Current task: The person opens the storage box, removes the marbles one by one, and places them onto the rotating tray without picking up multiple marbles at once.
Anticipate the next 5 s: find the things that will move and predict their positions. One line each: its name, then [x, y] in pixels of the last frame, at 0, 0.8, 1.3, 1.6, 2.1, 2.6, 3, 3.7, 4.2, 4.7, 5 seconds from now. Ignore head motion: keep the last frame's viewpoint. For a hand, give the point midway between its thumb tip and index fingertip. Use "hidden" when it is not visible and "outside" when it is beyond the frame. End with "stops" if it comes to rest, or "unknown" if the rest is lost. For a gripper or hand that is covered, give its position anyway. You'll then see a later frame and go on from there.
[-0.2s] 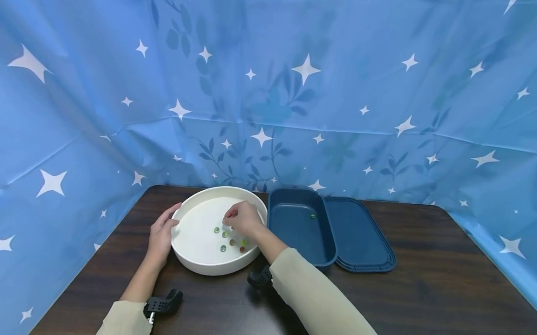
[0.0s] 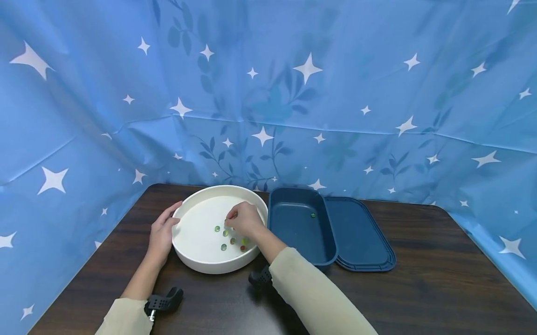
brownish glass marble: [227, 223] [226, 225] [224, 237] stops
green glass marble: [313, 215] [313, 215] [313, 215] hidden hidden hidden hidden hidden [288, 215] [272, 208] [257, 208]
right hand: [229, 223] [229, 224] [247, 208] [278, 200] [299, 210] [298, 219] [298, 219] [296, 219] [290, 214] [273, 209] [260, 210]

